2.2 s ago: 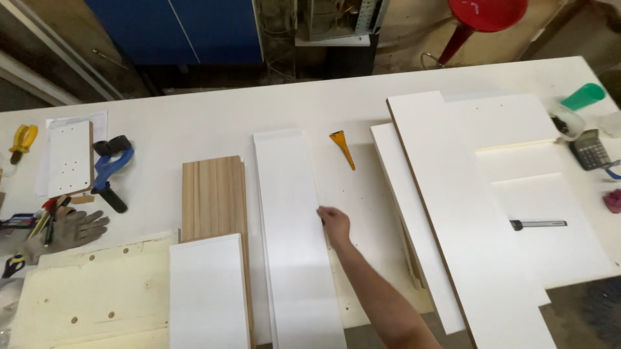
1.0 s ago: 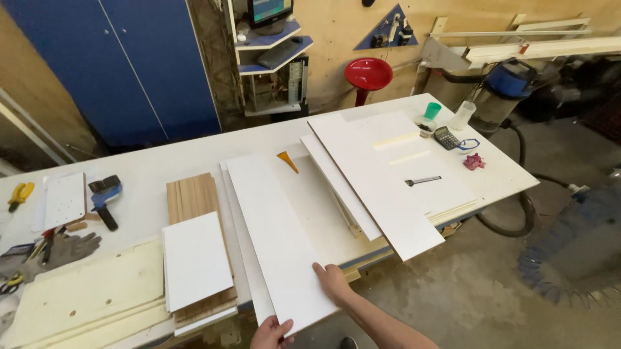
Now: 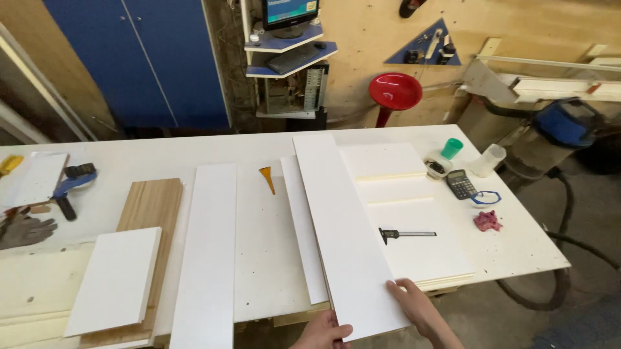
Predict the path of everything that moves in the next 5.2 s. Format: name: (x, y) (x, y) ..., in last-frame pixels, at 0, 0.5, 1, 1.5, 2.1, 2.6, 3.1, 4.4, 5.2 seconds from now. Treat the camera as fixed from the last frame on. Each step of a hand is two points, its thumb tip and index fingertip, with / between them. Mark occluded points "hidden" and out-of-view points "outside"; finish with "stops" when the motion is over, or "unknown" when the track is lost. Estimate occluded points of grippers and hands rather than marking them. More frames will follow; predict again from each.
yellow scraper: (267, 177) (267, 177) (267, 177) (267, 177) (256, 180) outside outside (220, 197) (252, 167)
left hand: (354, 328)/(348, 321) (341, 341)/outside outside/(192, 343) outside/(197, 317) (181, 329)/(196, 309) outside/(197, 304) outside/(187, 304) unknown

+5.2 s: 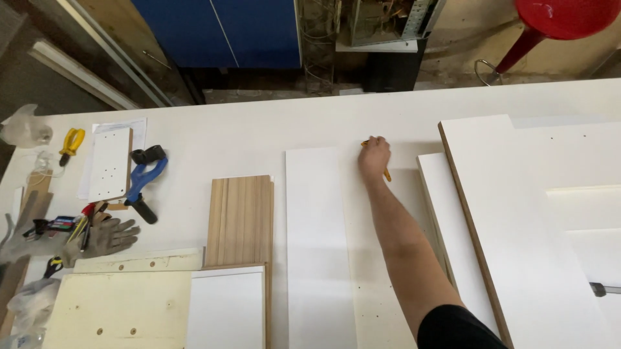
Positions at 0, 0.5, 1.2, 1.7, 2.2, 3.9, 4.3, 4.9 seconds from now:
long white panel: (318, 252) (318, 252) (343, 299) outside (354, 297) (331, 251) stops
yellow scraper: (375, 155) (378, 162) (378, 162) (378, 162) hidden (379, 155) (336, 320) outside
right hand: (365, 147)/(370, 142) (321, 273)/(342, 245) outside outside unknown

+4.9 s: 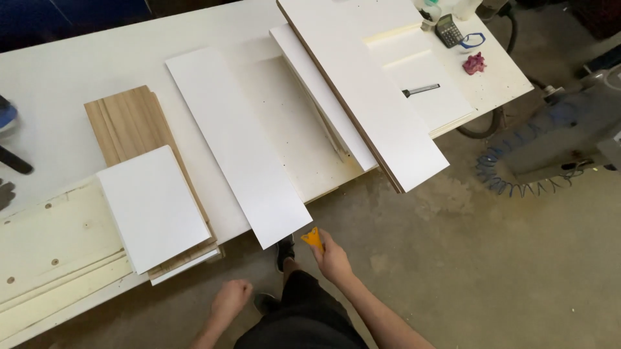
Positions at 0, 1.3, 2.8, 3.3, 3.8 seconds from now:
yellow scraper: (314, 240) (296, 193) (219, 57) (208, 35) (246, 104)
left hand: (249, 282)/(250, 291) (273, 241)/(263, 221) unknown
right hand: (311, 248)/(314, 233) (293, 194)/(299, 186) (217, 59)/(223, 56) (210, 39)/(214, 39) (250, 111)/(252, 94)

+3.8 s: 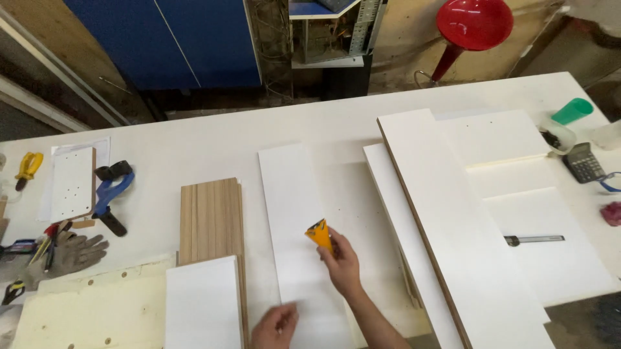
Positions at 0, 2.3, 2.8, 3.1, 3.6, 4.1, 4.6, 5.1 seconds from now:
long white panel: (298, 247) (298, 247) (298, 247) (298, 247) (308, 248) (382, 261) (482, 247) (461, 233)
yellow scraper: (322, 238) hidden (390, 300) stops
right hand: (324, 244)/(331, 224) (284, 180)/(309, 165) (325, 348)/(356, 315) outside (345, 339)/(358, 331) outside (594, 340)/(569, 348) (532, 338)/(546, 305)

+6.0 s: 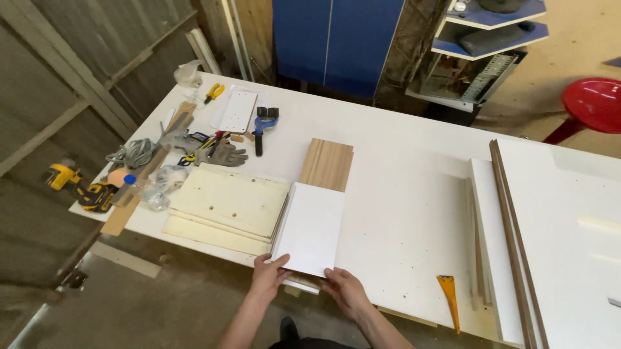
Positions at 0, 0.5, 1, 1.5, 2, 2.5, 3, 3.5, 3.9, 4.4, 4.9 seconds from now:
yellow scraper: (449, 296) (449, 296) (449, 296) (444, 283) (357, 272) (323, 269) (324, 263) (332, 233) (337, 206) (333, 207) (351, 240)
small white panel: (310, 229) (266, 213) (237, 207) stops
left hand: (286, 256)/(271, 254) (242, 236)/(230, 233) (217, 228)/(216, 224) (219, 228)/(216, 234) (302, 236)/(304, 211) (297, 252)/(307, 214) (295, 246)/(304, 212) (296, 245)/(305, 212) (298, 251)/(307, 213) (313, 198)/(315, 199) (264, 237)/(239, 241)
right hand: (327, 270)/(325, 269) (317, 244)/(313, 251) (326, 243)/(331, 244) (432, 284)/(453, 278) (358, 270)/(367, 266) (316, 265)/(329, 262) (316, 256)/(330, 254) (326, 227)/(339, 226) (331, 201)/(340, 200) (331, 211)/(337, 198) (342, 233)/(344, 243)

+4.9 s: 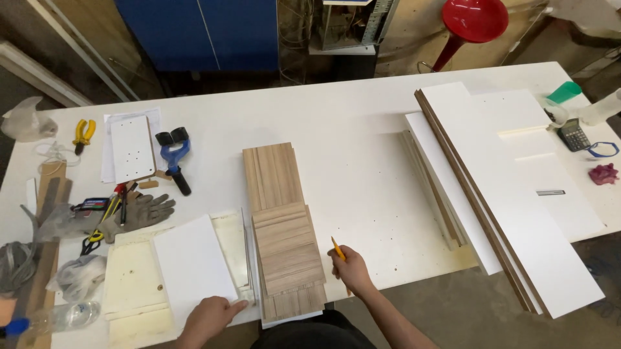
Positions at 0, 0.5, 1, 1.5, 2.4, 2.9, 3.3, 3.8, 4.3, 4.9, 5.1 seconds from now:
yellow scraper: (339, 252) (311, 244) (336, 232) (380, 294) (338, 255) (320, 291) (308, 285) (281, 225) (311, 228) (332, 286) (327, 300)
small wood-grain panel: (287, 248) (279, 253) (282, 240) (290, 234) (287, 247) (273, 249) (270, 250) (270, 252) (214, 263) (182, 269) (180, 271)
left hand: (249, 297)/(224, 319) (258, 242)/(250, 250) (250, 224)/(249, 237) (256, 204)/(252, 203) (268, 239)/(265, 240) (268, 244)/(238, 242) (267, 247)/(246, 241) (266, 247)/(239, 242) (212, 261)/(181, 259) (185, 273)/(152, 269) (255, 273)/(254, 269)
right hand: (330, 253)/(337, 264) (304, 249)/(305, 245) (314, 225)/(318, 226) (353, 279)/(363, 289) (323, 245)/(326, 254) (318, 293)/(324, 274) (307, 285)/(315, 266) (284, 225)/(291, 212) (310, 226)/(318, 224) (334, 288)/(341, 274) (330, 303)/(338, 284)

